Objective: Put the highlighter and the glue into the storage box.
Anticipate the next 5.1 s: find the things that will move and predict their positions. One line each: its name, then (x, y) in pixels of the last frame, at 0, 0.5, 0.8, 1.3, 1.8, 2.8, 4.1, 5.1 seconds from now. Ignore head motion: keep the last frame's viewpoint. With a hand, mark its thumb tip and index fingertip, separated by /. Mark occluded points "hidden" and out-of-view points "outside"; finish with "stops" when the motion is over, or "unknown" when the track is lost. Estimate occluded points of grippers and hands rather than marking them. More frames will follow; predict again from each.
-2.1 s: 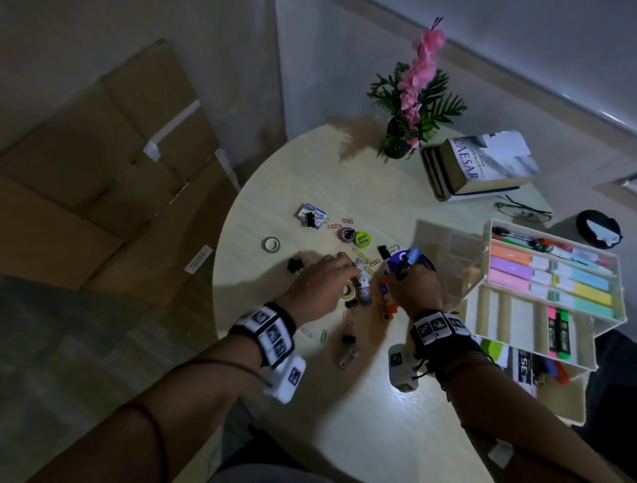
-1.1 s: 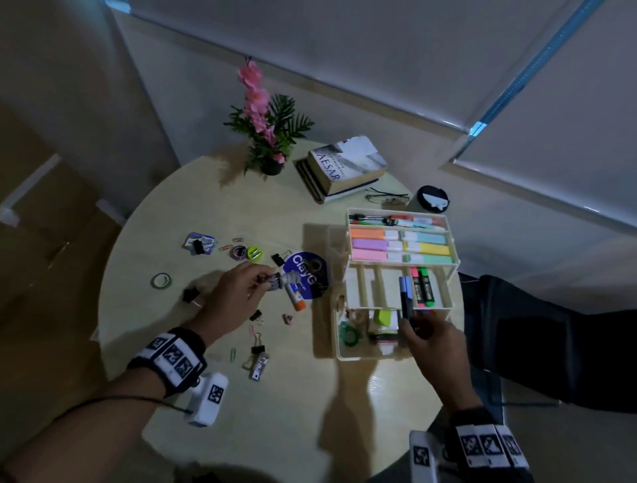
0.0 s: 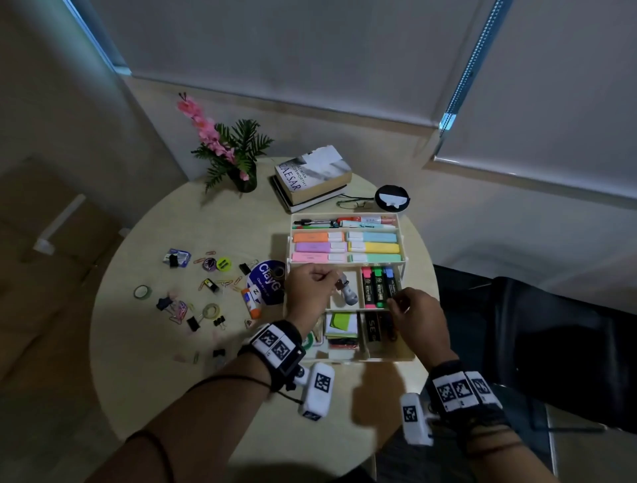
small gray translucent dispenser: (347, 290) (357, 281) stops
glue stick with orange cap: (251, 303) (251, 303) (251, 303) (251, 303) (251, 303) (243, 319) (240, 353) (400, 339)
black binder clip: (218, 353) (218, 353) (218, 353) (218, 353) (218, 353) (218, 353) (186, 341) (316, 341)
left hand: (338, 273)/(335, 274) (363, 290)/(350, 276) (361, 294)/(355, 279) (362, 284)/(356, 282) (241, 315)/(245, 310) (179, 334)/(181, 320) (191, 345)/(187, 338) (316, 347)/(320, 340)
right hand: (391, 301)/(396, 306) (394, 305)/(396, 311) (394, 310)/(396, 310) (386, 320)/(391, 316) (267, 332)/(265, 325) (243, 332)/(249, 336) (240, 368)/(244, 365) (403, 357)/(404, 347)

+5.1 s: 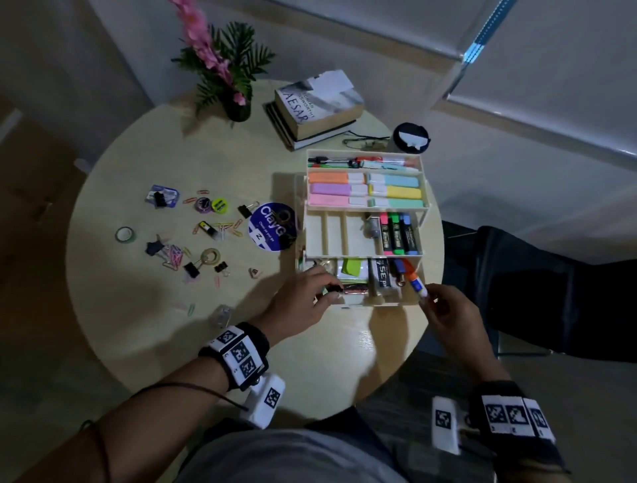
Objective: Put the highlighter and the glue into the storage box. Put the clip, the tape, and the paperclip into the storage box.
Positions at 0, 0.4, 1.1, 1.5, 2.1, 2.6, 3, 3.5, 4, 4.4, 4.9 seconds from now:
glue stick with orange cap: (417, 285) (418, 275) (398, 267) (387, 272) (356, 290) hidden hidden hidden (357, 296) stops
black binder clip: (334, 288) (348, 285) (323, 288) (318, 291) hidden hidden hidden hidden hidden hidden hidden
small triangular eraser: (254, 273) (254, 273) (254, 273) (254, 273) (254, 273) (254, 273) (254, 273) (256, 273) (259, 273) (292, 262) hidden
small clear and silver sharpener: (221, 317) (221, 317) (221, 317) (221, 317) (221, 317) (221, 317) (221, 317) (221, 317) (228, 316) (233, 316) (259, 287)
left hand: (337, 293)/(340, 287) (354, 291)/(354, 282) (325, 291)/(330, 285) (319, 293)/(323, 288) (285, 299)/(316, 298) (264, 286)/(276, 283) (183, 314)/(189, 303) (184, 320)/(191, 304) (205, 323)/(231, 320) (227, 317)/(226, 314) (254, 291)/(252, 287)
right hand: (422, 302)/(423, 293) (427, 290)/(423, 280) (411, 280)/(406, 270) (401, 285)/(394, 276) (376, 288)/(360, 281) (361, 299)/(352, 299) (320, 286)/(320, 293) (250, 280)/(247, 261) (250, 279)/(251, 277) (278, 268)/(280, 260) (359, 246)/(362, 241)

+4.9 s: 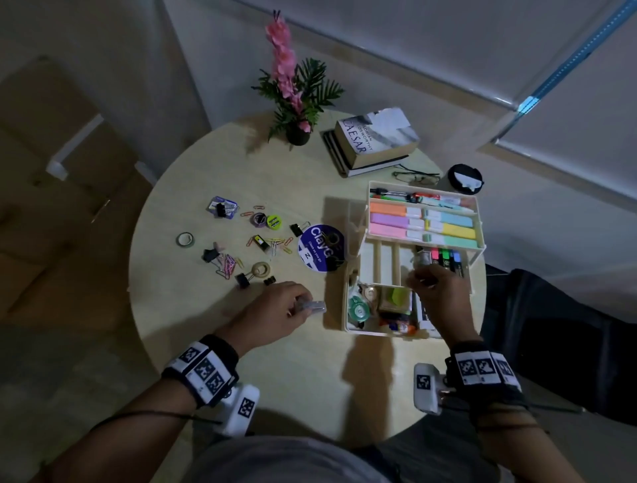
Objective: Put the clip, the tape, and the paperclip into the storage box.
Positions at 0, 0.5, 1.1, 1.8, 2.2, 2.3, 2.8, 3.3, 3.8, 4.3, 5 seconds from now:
small clear and silver sharpener: (312, 307) (366, 289) (449, 323) hidden hidden hidden hidden hidden hidden hidden hidden
small blue and white box: (223, 207) (223, 207) (223, 207) (223, 207) (223, 207) (223, 207) (223, 207) (223, 207) (223, 207) (218, 210) (232, 230)
black binder clip: (220, 210) (220, 210) (220, 210) (220, 210) (220, 210) (220, 210) (220, 210) (220, 210) (220, 210) (223, 211) (248, 233)
left hand: (309, 310)/(307, 306) (362, 296)/(364, 286) (452, 329)/(450, 319) (441, 328)/(442, 326) (427, 335)/(433, 330) (427, 335)/(430, 330) (426, 320)/(431, 320) (325, 305)/(333, 301) (207, 293)/(216, 286) (169, 298)/(180, 292) (193, 288)/(200, 282)
right hand: (411, 278)/(414, 273) (408, 282)/(405, 282) (490, 320)/(487, 317) (458, 338)/(449, 327) (455, 330)/(442, 326) (452, 327)/(443, 325) (442, 328)/(438, 325) (366, 305)/(366, 313) (266, 260)/(266, 262) (212, 222)/(209, 195) (226, 239)/(223, 222)

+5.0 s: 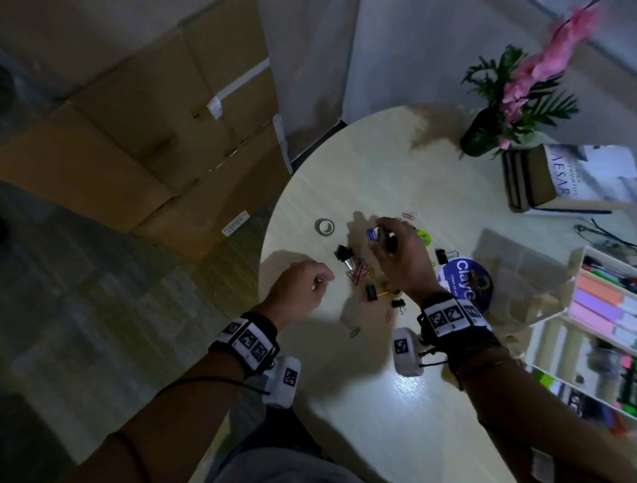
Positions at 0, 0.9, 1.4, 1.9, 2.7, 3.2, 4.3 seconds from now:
small blue and white box: (379, 235) (431, 288) (593, 385) (606, 368) (591, 352) (596, 348) (596, 348)
black binder clip: (390, 242) (437, 296) (410, 294) stops
green and white tape roll: (324, 226) (372, 242) hidden hidden (549, 335) (549, 323) (547, 321)
left hand: (324, 283)/(332, 279) (375, 245)/(377, 245) (515, 366)/(524, 360) (553, 388)/(559, 390) (550, 353)/(566, 347) (544, 337)/(555, 340) (344, 305)/(356, 304)
right hand: (374, 245)/(377, 225) (429, 295)/(435, 276) (584, 397)/(610, 395) (604, 367)/(609, 377) (602, 371)/(599, 364) (596, 383)/(600, 374) (424, 254)/(423, 249)

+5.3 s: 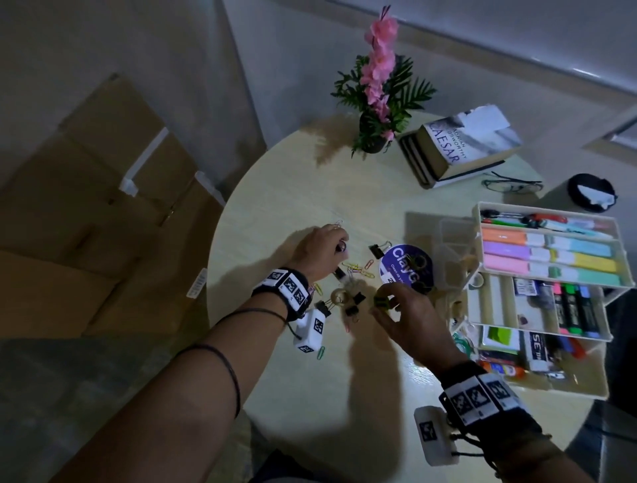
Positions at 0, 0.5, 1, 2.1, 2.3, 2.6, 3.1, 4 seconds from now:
round lime green item: (383, 301) (397, 308) (457, 321) (551, 308) (548, 306) (546, 302) (542, 305) (523, 304)
purple tape roll: (340, 246) (345, 271) (399, 290) (480, 295) stops
left hand: (344, 254)/(345, 240) (351, 282)/(351, 264) (401, 299)/(394, 296) (485, 306)/(485, 304) (487, 309)/(486, 302) (538, 328)/(528, 318) (543, 332)/(552, 316) (527, 344)/(538, 325)
right hand: (373, 312)/(378, 303) (386, 320)/(393, 307) (451, 335)/(456, 326) (554, 324)/(555, 321) (555, 325)/(549, 320) (558, 322)/(554, 313) (557, 322)/(548, 315) (540, 317)/(534, 318)

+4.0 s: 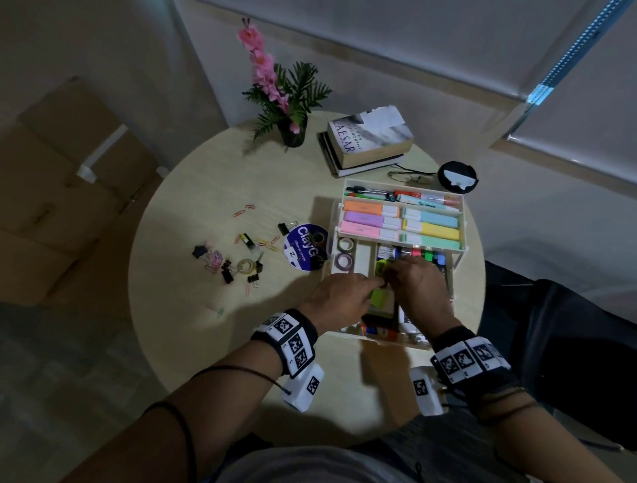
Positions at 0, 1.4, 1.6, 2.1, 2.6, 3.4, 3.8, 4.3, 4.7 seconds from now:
yellowish tape roll: (246, 267) hidden (249, 278) (264, 279) (327, 282) (338, 271) stops
small black and yellow item: (247, 240) (247, 240) (247, 240) (250, 245) (258, 246) (275, 280) (297, 293) (328, 306) (378, 323)
left hand: (371, 297)/(384, 282) (197, 294)/(200, 291) (206, 288)/(208, 286) (221, 249)/(247, 239) (250, 248)/(255, 247) (272, 284)/(280, 281) (298, 298)/(306, 291) (329, 314)/(330, 304) (379, 328)/(383, 321)
right hand: (392, 277)/(389, 278) (245, 281)/(244, 273) (237, 288)/(247, 272) (255, 289)/(261, 277) (323, 295)/(324, 288) (348, 282)/(343, 276) (338, 277)/(345, 275) (376, 283)/(376, 289) (429, 330)/(429, 331)

